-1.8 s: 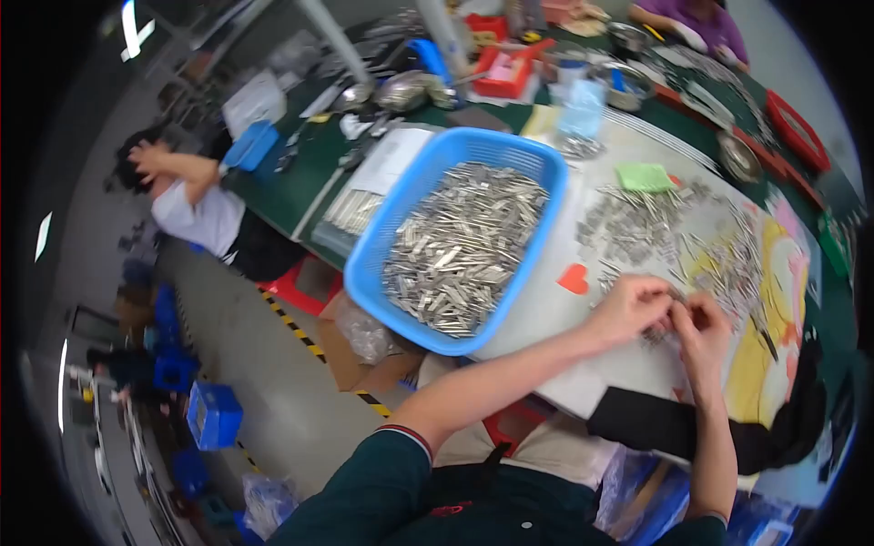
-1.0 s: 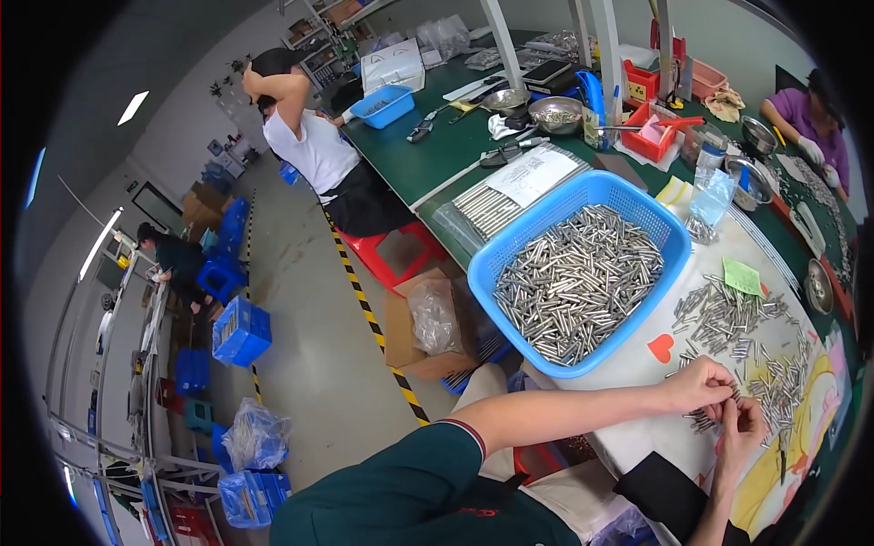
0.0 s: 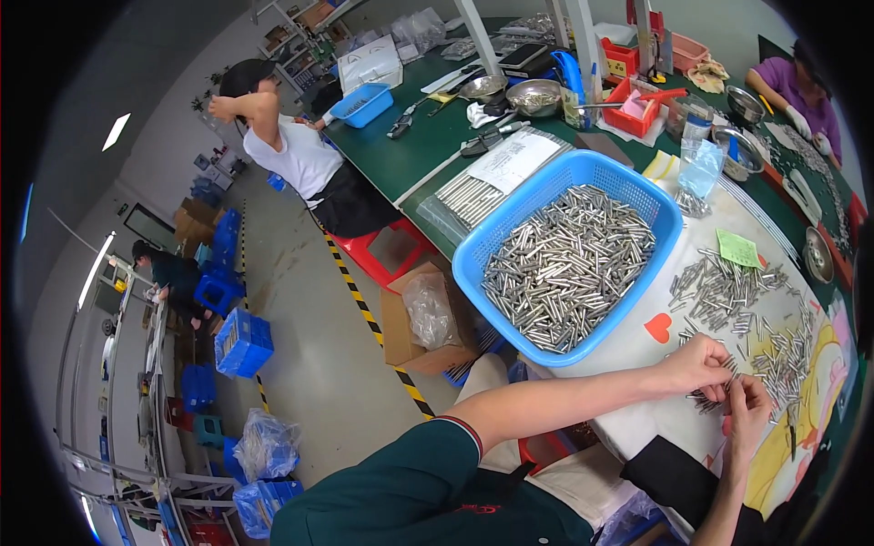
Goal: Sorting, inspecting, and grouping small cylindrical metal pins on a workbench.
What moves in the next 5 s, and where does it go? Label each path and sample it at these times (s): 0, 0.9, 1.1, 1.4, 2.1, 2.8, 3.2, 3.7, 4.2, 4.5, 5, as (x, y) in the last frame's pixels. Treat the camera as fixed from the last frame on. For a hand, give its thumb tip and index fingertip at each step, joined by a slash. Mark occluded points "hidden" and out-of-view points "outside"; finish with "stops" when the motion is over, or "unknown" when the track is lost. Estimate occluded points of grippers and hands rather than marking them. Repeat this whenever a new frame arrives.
first bunch of metal pins: (729, 369) (716, 362) (716, 362) (717, 365) (717, 368) (714, 373) (714, 371) (716, 368) (716, 363) (714, 363) (703, 355)
left hand: (726, 372)/(722, 380) (717, 361)/(719, 368) (716, 362)/(718, 368) (717, 364)/(723, 368) (717, 367)/(728, 368) (716, 364)/(718, 378) (713, 349)/(720, 368) (712, 345)/(719, 366) (713, 337)/(721, 363) (713, 341)/(721, 363) (706, 349)/(707, 363)
right hand: (732, 381)/(730, 384) (722, 370)/(720, 372) (723, 367)/(724, 366) (720, 370)/(727, 363) (720, 371)/(728, 360) (721, 372)/(724, 356) (727, 371)/(722, 358) (739, 364)/(726, 354) (742, 362)/(732, 357) (724, 368)/(726, 367) (747, 368)/(740, 373)

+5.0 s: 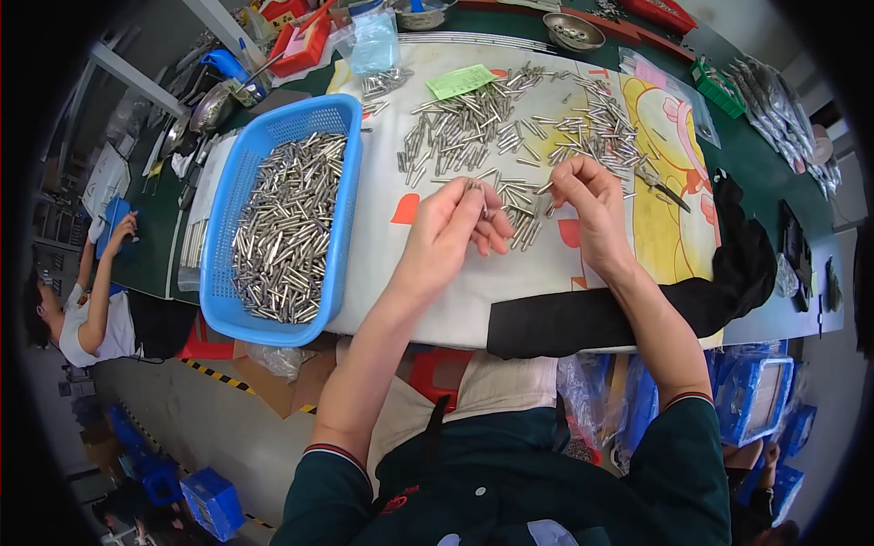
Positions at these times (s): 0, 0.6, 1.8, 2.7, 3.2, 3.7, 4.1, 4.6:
small hand blade tool: (664, 190) (664, 190) (660, 253) (579, 309) (578, 309) (575, 309) (571, 311) (554, 311)
single metal pin: (545, 188) hidden (514, 312) hidden hidden (512, 315) (513, 317) (511, 309)
left hand: (476, 191)/(494, 202) (376, 253)/(364, 212) (497, 317)/(497, 315) unknown
right hand: (552, 174)/(551, 183) (520, 301)/(525, 292) (716, 217)/(694, 216) (645, 250)/(602, 307) (640, 249)/(596, 308) (637, 247)/(593, 307) (617, 252)/(591, 308) (560, 265)/(562, 313)

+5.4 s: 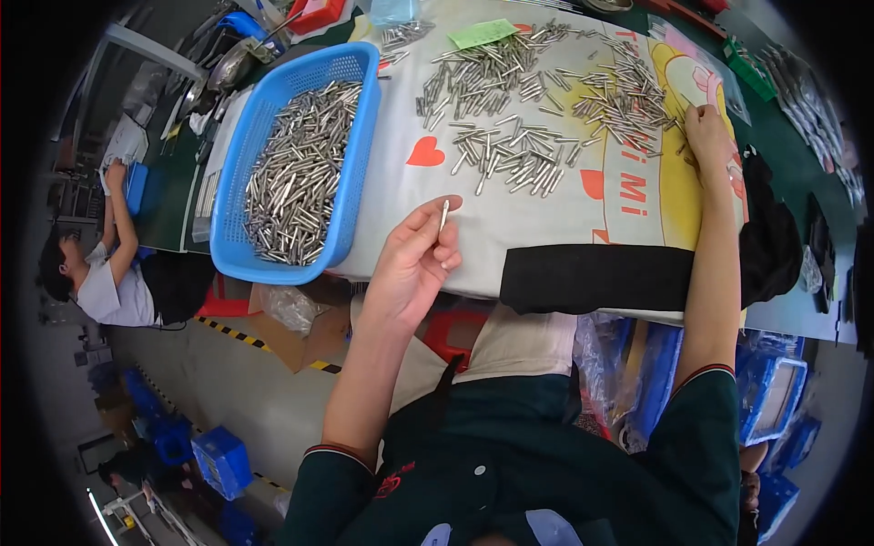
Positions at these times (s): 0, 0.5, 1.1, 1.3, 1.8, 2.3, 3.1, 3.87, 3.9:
small hand blade tool: (699, 128) hidden hidden hidden (700, 135) (651, 173) (561, 246) (554, 249) (553, 250)
single metal pin: hidden hidden (485, 184) (478, 195) (485, 191) (506, 258) (515, 257) stops
left hand: (431, 215)/(453, 202) (286, 190)/(282, 167) (454, 194)/(471, 184) (458, 197)/(474, 189) (466, 195)/(465, 187) (489, 258)/(487, 253) stops
right hand: (689, 106)/(694, 111) (677, 88)/(680, 78) (668, 91)/(668, 86) (690, 134)/(692, 132) (694, 134)/(697, 127) (724, 146)/(700, 161) (632, 189)/(581, 239) (588, 196)/(565, 250) (583, 200)/(562, 253)

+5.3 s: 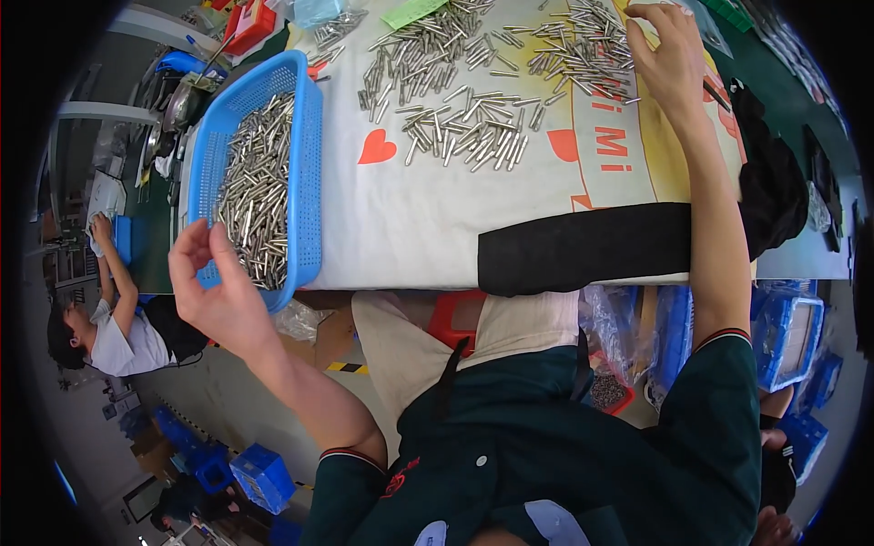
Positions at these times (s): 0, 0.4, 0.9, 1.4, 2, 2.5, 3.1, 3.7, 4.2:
small hand blade tool: (702, 82) (691, 96) (670, 122) (632, 166) (543, 208) (542, 212) (535, 215) hidden hidden
single metal pin: hidden hidden (506, 148) (510, 204) (500, 235) (500, 235) (507, 235) (484, 217) (431, 193)
left hand: (214, 231)/(202, 229) (356, 191)/(359, 166) (486, 168)/(496, 162) (492, 212)/(493, 204) (485, 243)/(481, 237) (484, 240)/(481, 235) (488, 242)/(485, 238) (474, 228)/(482, 210) (404, 198)/(416, 187)
right hand: (629, 24)/(629, 15) (663, 38)/(669, 28) (674, 50)/(674, 44) (700, 90)/(662, 113) (587, 136)/(564, 193) (582, 140)/(565, 205) (567, 142)/(569, 205) (675, 46)/(677, 47) (661, 37)/(666, 32)

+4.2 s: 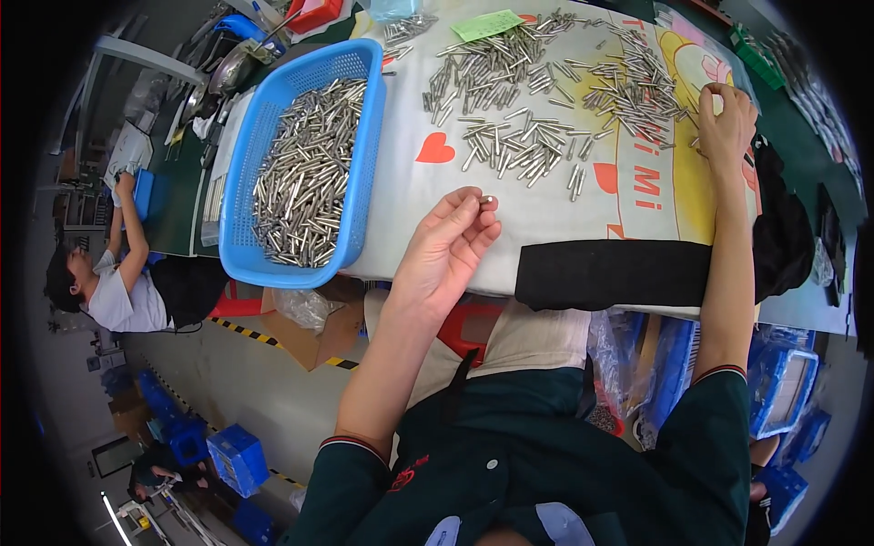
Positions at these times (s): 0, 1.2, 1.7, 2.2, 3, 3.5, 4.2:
single metal pin: (486, 201) (542, 217) (557, 216) hidden hidden hidden hidden
second bunch of metal pins: hidden (577, 187) (582, 177) (562, 177) (550, 175) (542, 200) (535, 197)
left hand: (461, 201)/(473, 193) (536, 221)/(533, 210) (543, 218)/(541, 213) (511, 183)/(510, 173) (470, 164)/(468, 161) (466, 176)/(463, 171) (447, 155)/(446, 148)
right hand: (703, 92)/(708, 87) (598, 185)/(596, 174) (596, 180)/(599, 173) (574, 177)/(576, 169) (561, 173)/(565, 169) (555, 202)/(563, 197) (556, 202)/(560, 199)

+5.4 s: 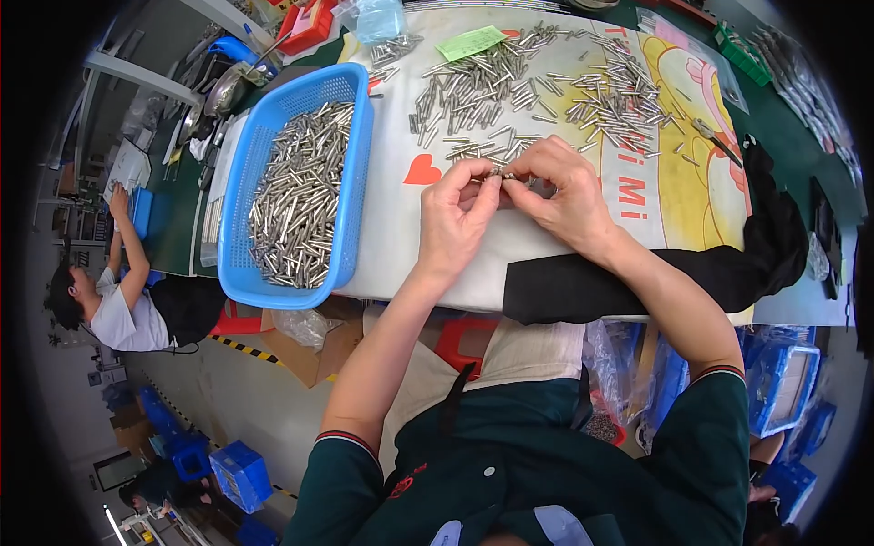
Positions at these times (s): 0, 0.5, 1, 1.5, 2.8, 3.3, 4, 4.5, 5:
second bunch of metal pins: (500, 173) (498, 173) (504, 181) (508, 187) (510, 199) (510, 202) (496, 194) (492, 193) (489, 193)
left hand: (494, 179)/(494, 175) (484, 181)/(482, 170) (488, 190)/(488, 174) (495, 187)/(502, 183) (489, 192)/(512, 194) (487, 192)/(513, 194) (471, 187)/(511, 184) (466, 187)/(506, 184) (469, 181)/(501, 182)
right hand: (509, 185)/(508, 173) (506, 183)/(507, 175) (507, 191)/(504, 176) (508, 181)/(511, 181) (510, 186)/(513, 190) (509, 190)/(515, 192) (524, 160)/(522, 168) (521, 181)/(522, 175) (517, 195)/(509, 187)

